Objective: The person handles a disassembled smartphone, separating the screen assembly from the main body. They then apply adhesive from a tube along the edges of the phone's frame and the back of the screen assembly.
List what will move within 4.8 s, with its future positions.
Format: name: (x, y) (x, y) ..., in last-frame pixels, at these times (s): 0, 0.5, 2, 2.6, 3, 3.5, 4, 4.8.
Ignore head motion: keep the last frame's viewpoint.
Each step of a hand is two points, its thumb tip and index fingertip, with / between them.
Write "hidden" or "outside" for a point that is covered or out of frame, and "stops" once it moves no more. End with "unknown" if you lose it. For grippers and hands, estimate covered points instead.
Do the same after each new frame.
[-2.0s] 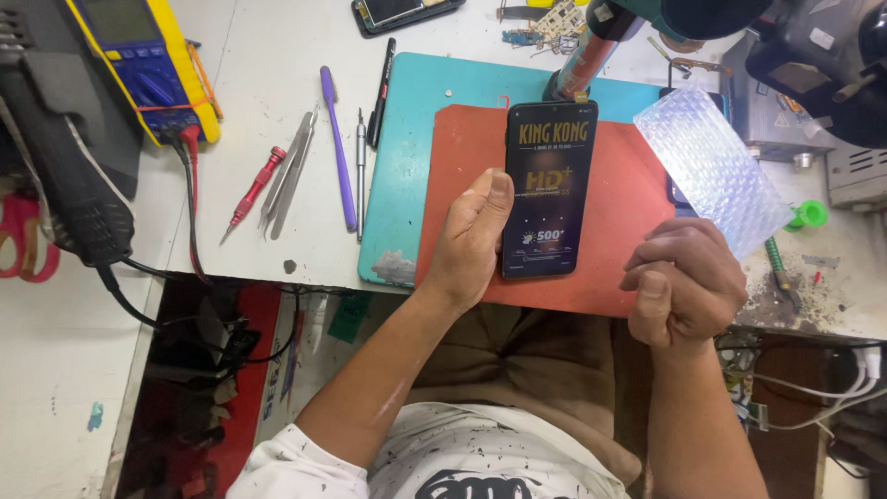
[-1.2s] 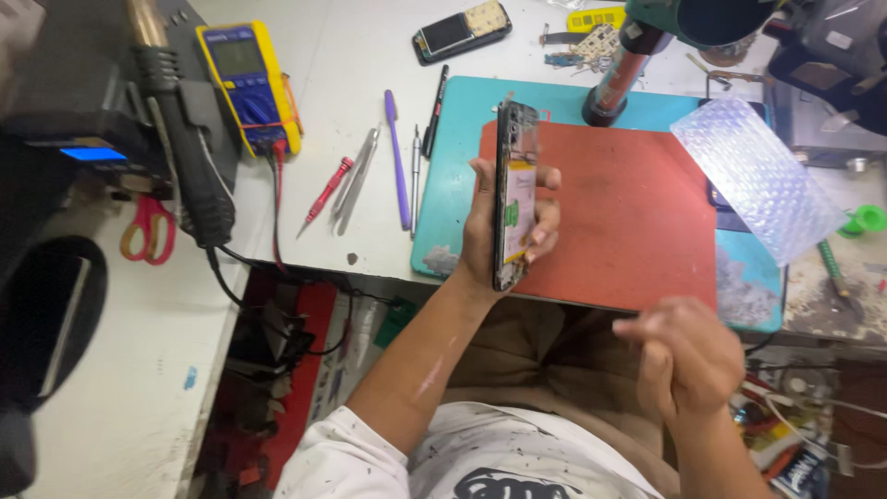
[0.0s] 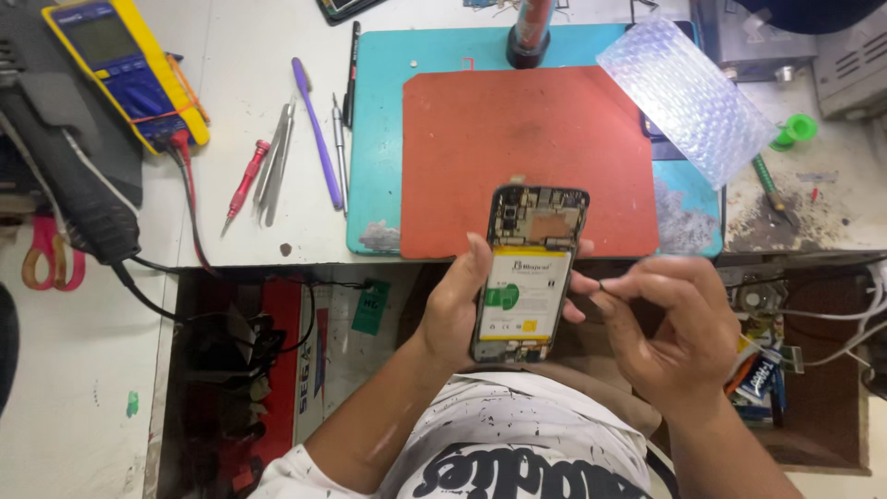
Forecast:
phone body with exposed battery: (528, 274) (524, 307) (554, 171) (551, 189) stops
bubble wrap sheet: (686, 100) (686, 100) (587, 332) (586, 345) (461, 329) (295, 405) hidden hidden
left hand: (467, 230)/(568, 230) (504, 286)/(563, 262) (568, 154)/(548, 97) (473, 260)/(460, 219) (409, 354)/(405, 346) (285, 418)/(244, 423) (242, 434)/(218, 451) (250, 410)/(238, 414)
right hand: (601, 289)/(622, 283) (561, 289)/(578, 275) (616, 381)/(618, 366) (595, 362)/(598, 346) (502, 340)/(499, 315) (519, 277)/(523, 267) (524, 265)/(531, 255) (533, 285)/(544, 266)

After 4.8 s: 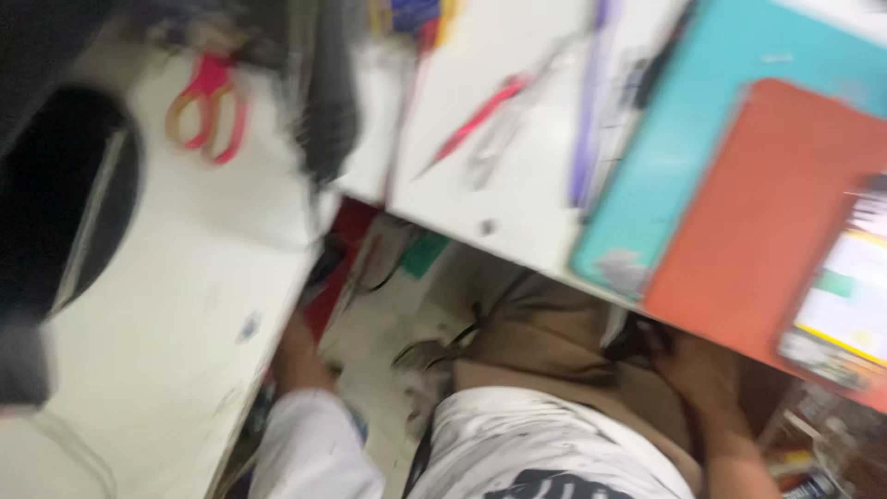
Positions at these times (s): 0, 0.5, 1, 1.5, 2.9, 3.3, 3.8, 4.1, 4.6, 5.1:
metal tweezers: (516, 118) (516, 118) (516, 118) (516, 118) (516, 118) (516, 118) (516, 118) (512, 89) (505, 38) (490, 46)
purple toothbrush: (592, 97) (592, 97) (592, 97) (592, 97) (592, 97) (592, 97) (592, 97) (592, 97) (592, 97) (565, 25)
left hand: (292, 300)/(276, 297) (474, 336)/(479, 331) outside (563, 377)/(589, 368) outside (873, 423)/outside outside outside (504, 90)/(485, 43) (579, 89)/(588, 46)
right hand: (647, 330)/(664, 314) (707, 328)/(721, 309) (718, 344)/(751, 321) (725, 411)/(720, 392) outside (759, 463)/(767, 450) (664, 358)/(667, 345) stops

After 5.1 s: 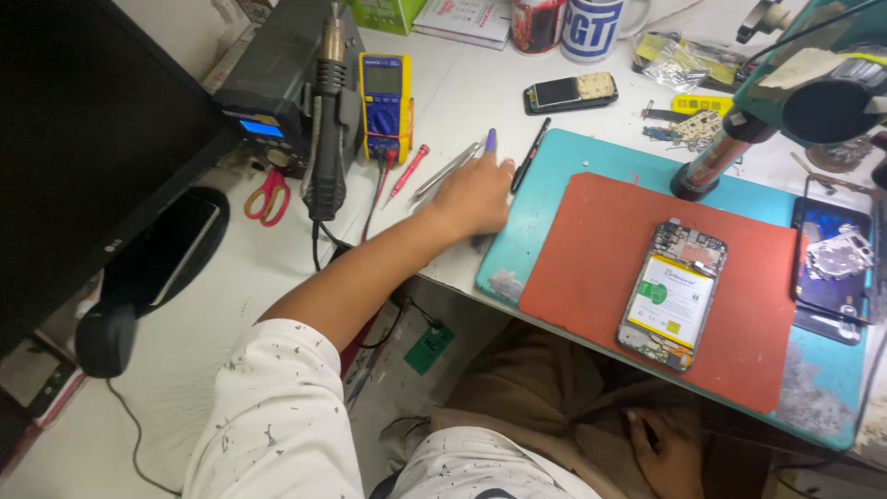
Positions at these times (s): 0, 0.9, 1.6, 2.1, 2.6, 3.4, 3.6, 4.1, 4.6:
phone body with exposed battery: (672, 295) (672, 295) (672, 295) (672, 295) (672, 295) (646, 439) (624, 439) (586, 438) (592, 422)
purple toothbrush: (488, 166) (471, 186) stops
left hand: (497, 196)/(499, 175) outside outside (595, 331)/(596, 311) (580, 438)/(588, 450) (637, 474)/(652, 446) (623, 473)/(639, 406) (565, 393)/(637, 393) (550, 391)/(626, 372)
right hand: (634, 419)/(635, 410) (642, 410)/(644, 396) (635, 415)/(638, 400) (621, 442)/(625, 430) (627, 347)/(689, 315) outside/(711, 458) outside/(693, 455) (668, 471)/(707, 460) (669, 452)/(689, 441)

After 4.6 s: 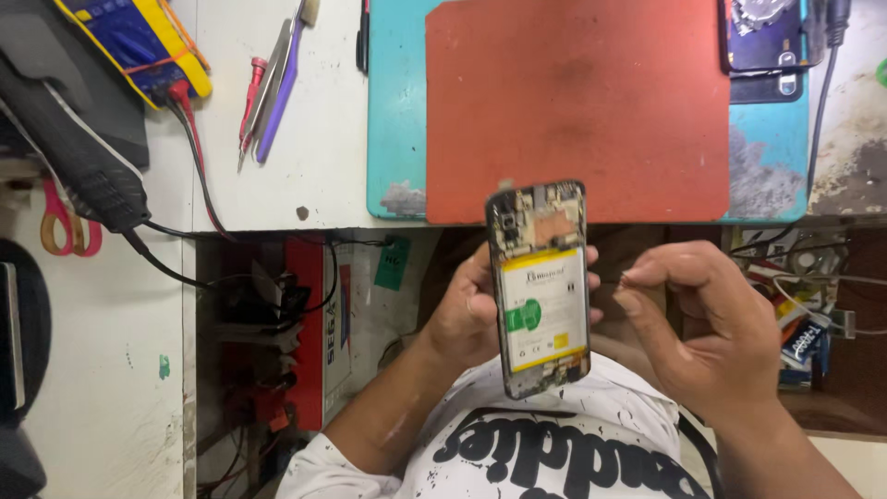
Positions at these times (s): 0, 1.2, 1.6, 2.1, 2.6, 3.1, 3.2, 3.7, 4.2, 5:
phone body with exposed battery: (541, 288) (516, 264) (520, 266) (515, 269) (508, 273) (546, 269) (552, 267) (557, 287) (778, 199) (714, 146)
phone screen assembly: hidden hidden hidden hidden hidden hidden hidden hidden (482, 183) (546, 85)
left hand: (474, 306)/(553, 229) (486, 347)/(499, 184) (492, 353)/(497, 189) (484, 361)/(495, 199) (489, 361)/(499, 185) (507, 369)/(507, 187) (512, 369)/(508, 189) (511, 315)/(506, 202) (424, 167)/(497, 125) (553, 78)/(560, 14)
right hand: (623, 295)/(639, 276) (623, 287)/(635, 270) (622, 279)/(637, 268) (625, 280)/(633, 270) (626, 288)/(617, 285) (568, 370)/(657, 235) (571, 366)/(668, 227) (583, 383)/(705, 251) (847, 293)/(734, 213) (786, 196)/(722, 152)

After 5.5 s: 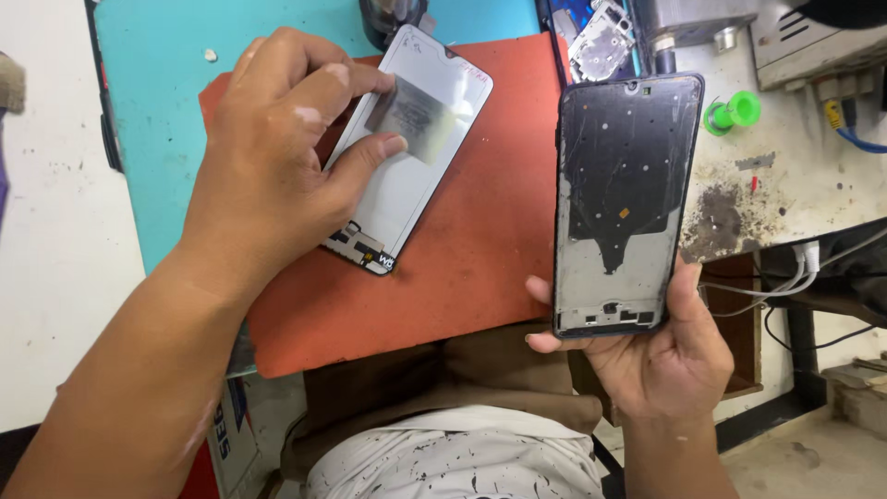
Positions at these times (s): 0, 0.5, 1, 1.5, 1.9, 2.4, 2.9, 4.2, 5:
phone body with exposed battery: (624, 208) (591, 218) (583, 217) (577, 200) (583, 205) (669, 294) (701, 287) (545, 253) (545, 253)
phone screen assembly: (406, 150) (407, 166) (416, 174) (417, 177) (420, 184) (420, 184) (433, 178) (387, 434) (450, 481)
left hand: (394, 144)/(378, 85) (403, 158)/(395, 70) (407, 153)/(396, 56) (397, 160)/(392, 66) (382, 140)/(379, 80) (322, 53)/(341, 59) (443, 221)/(414, 101) (254, 437)/(375, 322) outside/(445, 388)
right hand: (693, 272)/(623, 227) (677, 279)/(604, 228) (679, 274)/(604, 223) (676, 267)/(599, 224) (682, 269)/(605, 229) (721, 352)/(645, 291) (693, 415)/(751, 351) (443, 479)/(400, 457) (864, 330)/(868, 316)

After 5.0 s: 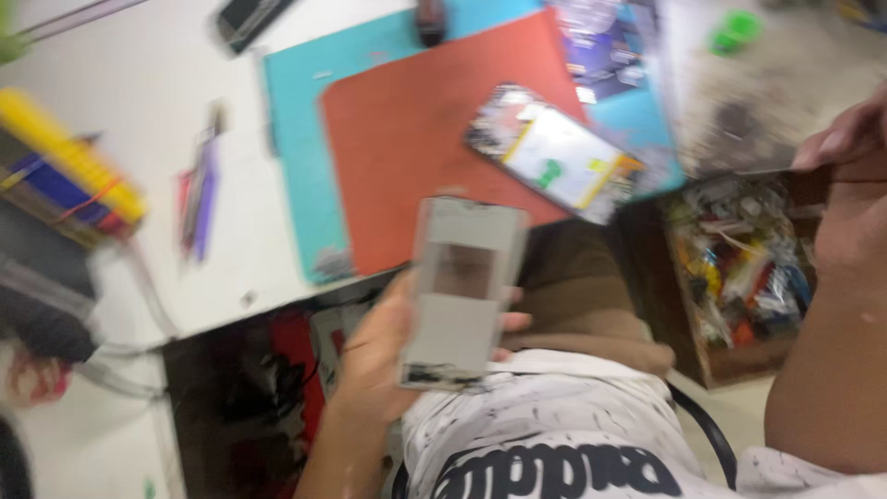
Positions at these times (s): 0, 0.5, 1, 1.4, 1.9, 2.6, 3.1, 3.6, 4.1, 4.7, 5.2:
phone body with exposed battery: (552, 154) (552, 154) (552, 154) (552, 154) (552, 154) (552, 154) (552, 154) (552, 154) (549, 178) (509, 52) (527, 41)
phone screen assembly: (462, 291) (320, 197) (315, 173) (310, 149) (310, 149) (310, 149) (310, 149) (310, 149) (310, 149) (310, 149) (320, 138)
blue and white glue tube: hidden (749, 291) (767, 294) (773, 307) (718, 347) (568, 321) (589, 309) (602, 304) (653, 304) (663, 296) (653, 285)
small white tube cap: hidden hidden hidden hidden (646, 346) (488, 333) (434, 287) (316, 270) (205, 254) (205, 254) hidden
left hand: (396, 290)/(460, 247) (314, 209)/(313, 173) unknown
right hand: (792, 144)/(788, 130) (774, 484)/(782, 459) (735, 298)/(770, 303) (780, 310)/(781, 318) (760, 347)/(730, 341) (609, 330)/(590, 306) (629, 316)/(605, 292) (656, 292)/(628, 288) (696, 301)/(679, 284) (701, 299)/(690, 284) (694, 285)/(680, 267)

